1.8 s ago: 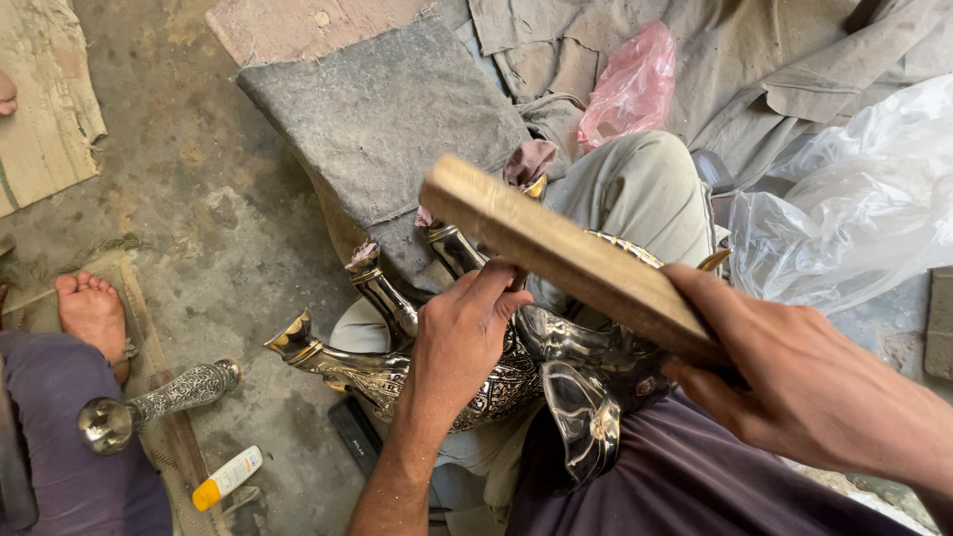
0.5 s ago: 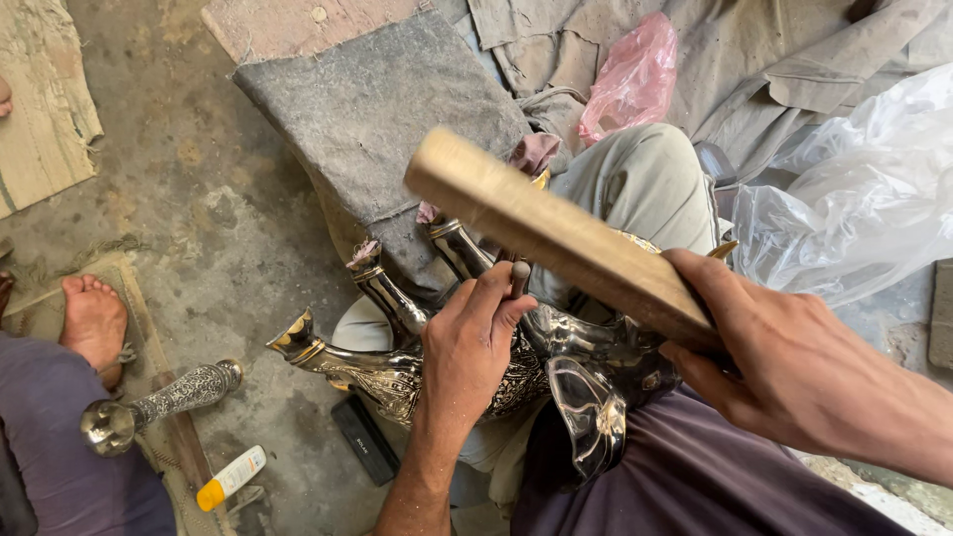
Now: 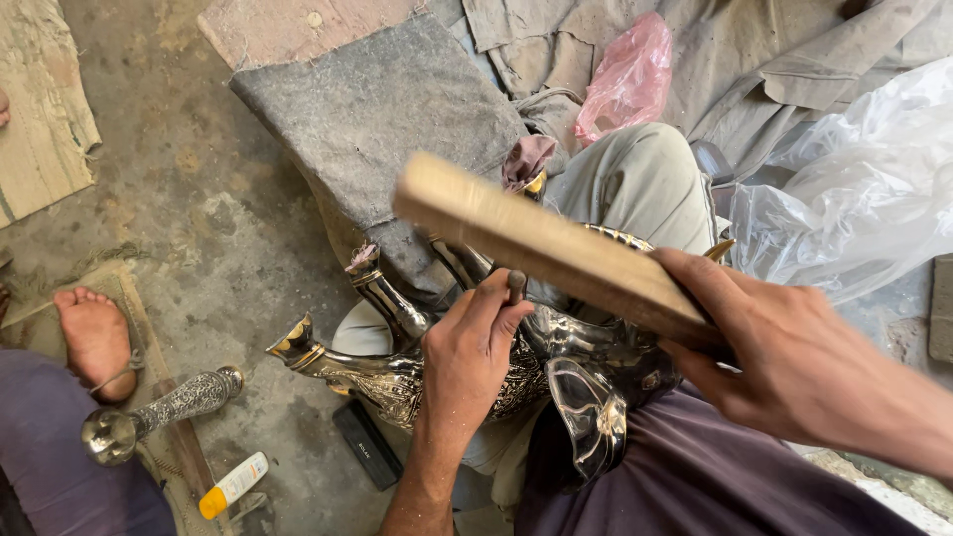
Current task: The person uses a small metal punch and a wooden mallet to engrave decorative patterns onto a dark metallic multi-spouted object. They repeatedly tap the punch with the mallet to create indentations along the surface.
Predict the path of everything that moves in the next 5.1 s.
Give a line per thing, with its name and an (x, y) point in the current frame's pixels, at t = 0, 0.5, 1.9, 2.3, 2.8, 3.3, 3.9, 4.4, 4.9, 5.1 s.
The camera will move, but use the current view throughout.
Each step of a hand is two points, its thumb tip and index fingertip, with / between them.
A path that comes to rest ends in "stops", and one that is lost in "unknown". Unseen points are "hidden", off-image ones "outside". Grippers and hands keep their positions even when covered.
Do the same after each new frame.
flat wooden mallet: (566, 256) (562, 280) (574, 274) (575, 286) (598, 276) (595, 307) (591, 310) (621, 296) (632, 283) (684, 242)
small metal punch: (514, 290) hidden (523, 302) (529, 308) (535, 315) (537, 328) (549, 325) (558, 322) (517, 300) (515, 272)
left hand: (528, 303)/(514, 268) (530, 312)/(516, 279) (536, 317)/(517, 285) (537, 326)/(530, 302) (541, 340)/(535, 303) (544, 340)/(547, 301) (550, 349)/(559, 311) (545, 345)/(564, 305) (530, 315)/(531, 286) (534, 293)/(522, 251)
right hand: (680, 358)/(664, 256) (682, 358)/(662, 258) (696, 371)/(680, 280) (692, 376)/(675, 287) (686, 380)/(685, 294) (692, 392)/(679, 308) (677, 400)/(668, 319) (676, 392)/(691, 316) (675, 402)/(684, 329) (673, 389)/(700, 310)

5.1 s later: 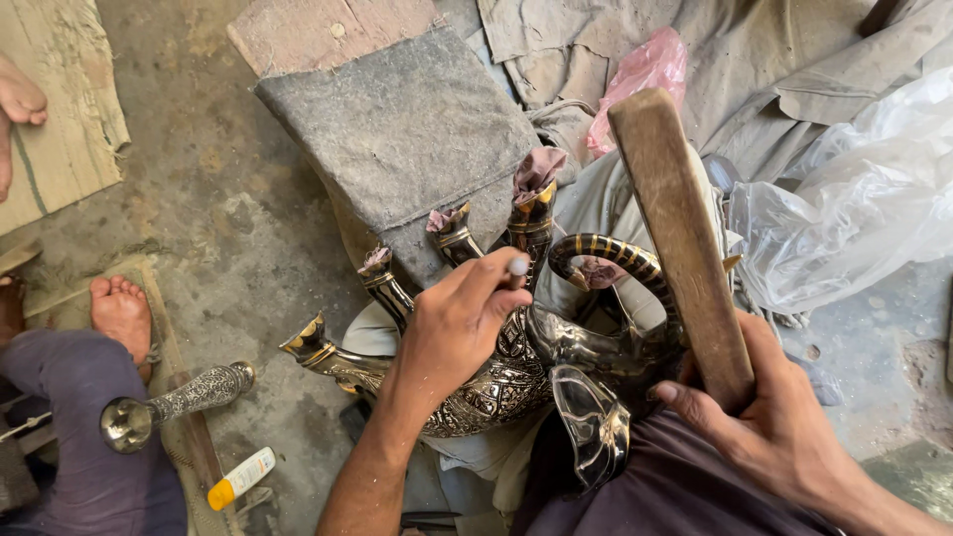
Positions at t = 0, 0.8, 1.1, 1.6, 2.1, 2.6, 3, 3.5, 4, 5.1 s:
flat wooden mallet: (685, 250) (613, 271) (631, 266) (679, 206) (602, 251) (672, 199) (653, 191) (615, 245) (627, 228) (616, 260)
small metal punch: (514, 274) (565, 282) (575, 277) (574, 272) (562, 282) (564, 276) (561, 276) (554, 277) (550, 278) (548, 290)
left hand: (532, 295)/(521, 253) (547, 281)/(581, 260) (541, 287)/(576, 263) (542, 288)/(567, 252) (529, 285)/(564, 265) (525, 286)/(562, 259) (524, 287)/(561, 258) (514, 293)/(552, 257) (521, 304)/(548, 260) (519, 304)/(552, 263)
right hand: (671, 397)/(700, 319) (655, 405)/(680, 313) (658, 396)/(689, 302) (679, 357)/(721, 269) (662, 379)/(677, 275) (687, 356)/(729, 255) (685, 354)/(730, 240) (687, 375)/(694, 270) (693, 374)/(710, 266) (674, 380)/(692, 280)

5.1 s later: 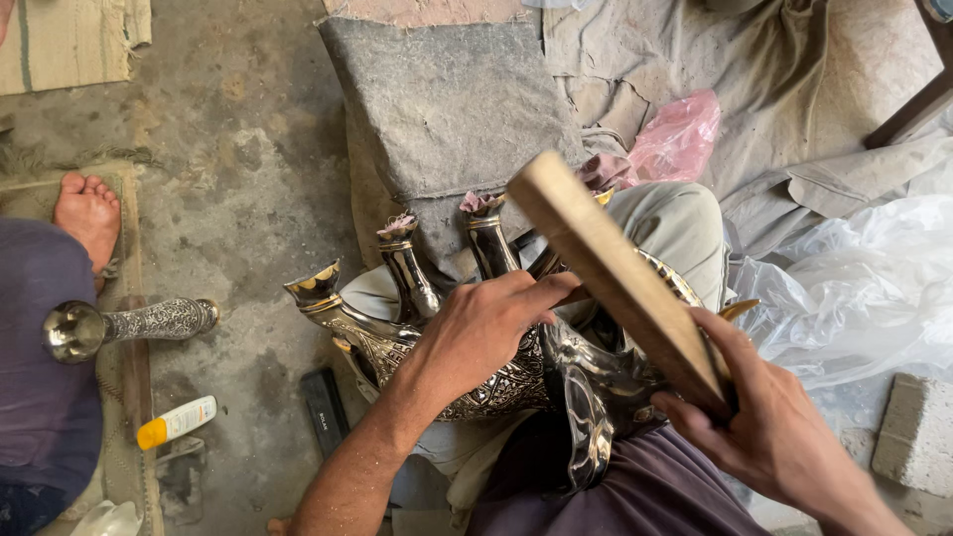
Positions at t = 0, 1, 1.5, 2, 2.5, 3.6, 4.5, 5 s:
flat wooden mallet: (625, 286) (632, 258) (611, 277) (619, 224) (578, 269) (565, 274) (537, 214) (527, 287)
small metal punch: (567, 298) (558, 297) (545, 296) (546, 297) (535, 314) (522, 317) (514, 314) (502, 332)
left hand: (533, 306)/(580, 272) (538, 314)/(560, 273) (531, 311)/(549, 264) (537, 318)/(543, 280) (537, 322)/(539, 292) (535, 328)/(519, 287) (521, 332)/(511, 301) (512, 330)/(501, 300)
right hand: (658, 408)/(690, 319) (715, 387)/(711, 292) (688, 391)/(689, 281) (685, 357)/(696, 245) (729, 325)/(682, 251) (702, 292)/(668, 243) (641, 302)/(632, 253) (680, 292)/(630, 251)

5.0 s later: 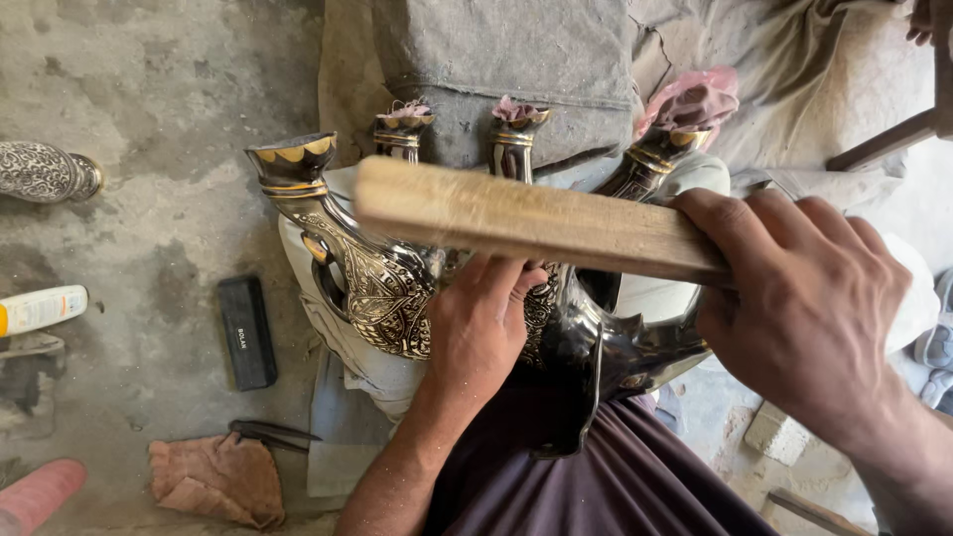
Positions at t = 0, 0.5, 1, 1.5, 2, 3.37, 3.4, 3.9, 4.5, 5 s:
flat wooden mallet: (558, 223) (513, 193) (529, 245) (517, 267) (437, 280) (443, 336) (478, 300) (521, 312) (870, 216) (818, 254)
small metal punch: (532, 265) (516, 264) hidden hidden hidden hidden hidden hidden (508, 274) (619, 264)
left hand: (543, 265)/(540, 228) (538, 271)/(520, 257) (535, 279)/(522, 260) (527, 282)/(516, 271) (518, 286)/(503, 270) (514, 299)/(502, 280) (510, 298)/(505, 283) (512, 303)/(514, 288) (543, 282)/(525, 269) (599, 279)/(633, 242)
right hand: (731, 256)/(699, 202) (688, 234)/(676, 172) (704, 234)/(676, 200) (711, 247)/(669, 203) (680, 260)/(644, 204) (676, 287)/(612, 227) (677, 288)/(613, 230) (656, 294)/(609, 245) (757, 320)/(793, 309) (747, 400)/(764, 363)

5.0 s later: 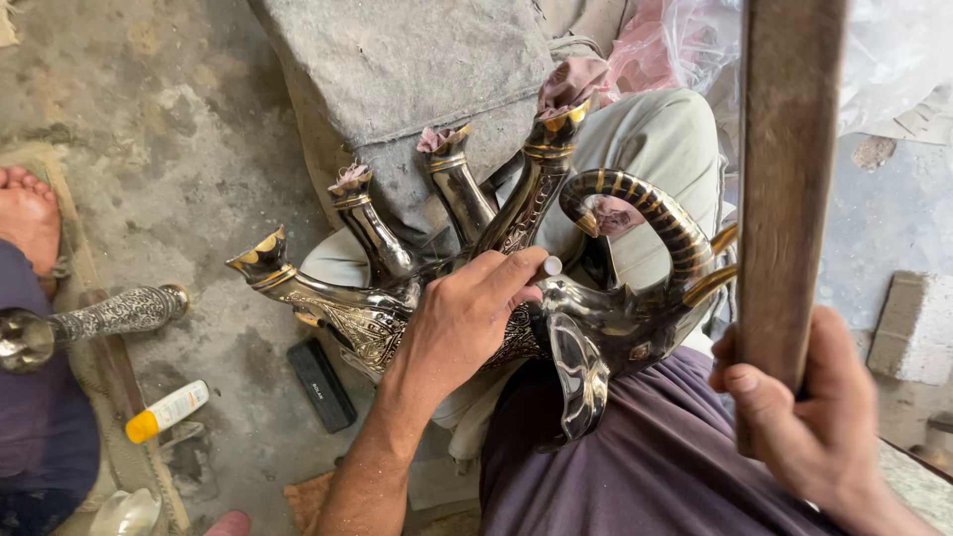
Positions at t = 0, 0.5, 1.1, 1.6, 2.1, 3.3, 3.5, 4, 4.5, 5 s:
flat wooden mallet: (785, 186) (615, 280) (588, 263) (582, 270) (589, 270) (629, 247) (614, 248) (676, 217) (598, 254) (659, 217)
small metal punch: (542, 272) (552, 288) hidden hidden (534, 297) (574, 265) (570, 265) (575, 266) (556, 273) (562, 273)
left hand: (532, 290)/(543, 249) (525, 297)/(554, 268) (520, 297)/(570, 288) (520, 303)/(570, 297) (502, 297)/(536, 284) (520, 269)/(571, 242) (523, 267)/(579, 248) (521, 267)/(568, 249) (513, 274)/(566, 250) (517, 276)/(558, 254)
right hand: (734, 379)/(756, 329) (664, 395)/(696, 337) (634, 400)/(664, 346) (627, 403)/(647, 349) (650, 411)/(669, 356) (652, 374)/(680, 304) (647, 379)/(667, 311) (671, 361)/(708, 297) (647, 373)/(673, 308) (666, 365)/(697, 306)

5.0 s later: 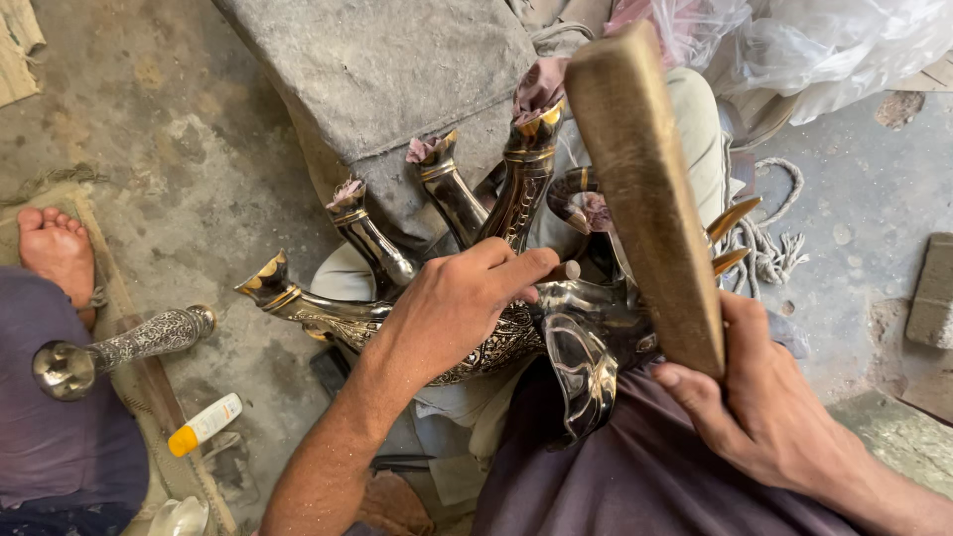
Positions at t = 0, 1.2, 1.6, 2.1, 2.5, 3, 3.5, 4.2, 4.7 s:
flat wooden mallet: (655, 208) (720, 315) (720, 315) (720, 315) (720, 315) (720, 315) (720, 315) (723, 323) (773, 267)
small metal punch: (557, 274) (375, 358) (368, 401) (363, 378) (356, 385) (362, 393) (371, 386) (374, 391) (412, 349)
large clear plastic bag: (819, 42) (819, 42) (809, 37) (912, 195) (895, 212) (930, 174) (921, 194) stops
small dark rectangular block: hidden (728, 185) outside (899, 142) (933, 271) (761, 192) (802, 210) (794, 223) hidden
left hand: (512, 280)/(550, 256) (391, 344)/(382, 331) (330, 390)/(367, 379) (336, 360)/(379, 346) (348, 357)/(384, 354) (337, 377)/(371, 370) (335, 377)/(372, 366) (360, 359)/(363, 346) (449, 330)/(409, 324)
right hand: (672, 361)/(710, 295) (725, 195)/(739, 166) outside (836, 190)/(848, 181) (926, 266)/(932, 268) (770, 192)/(753, 205) (786, 195)/(798, 217) (711, 301)/(744, 301) (787, 280)/(791, 281)

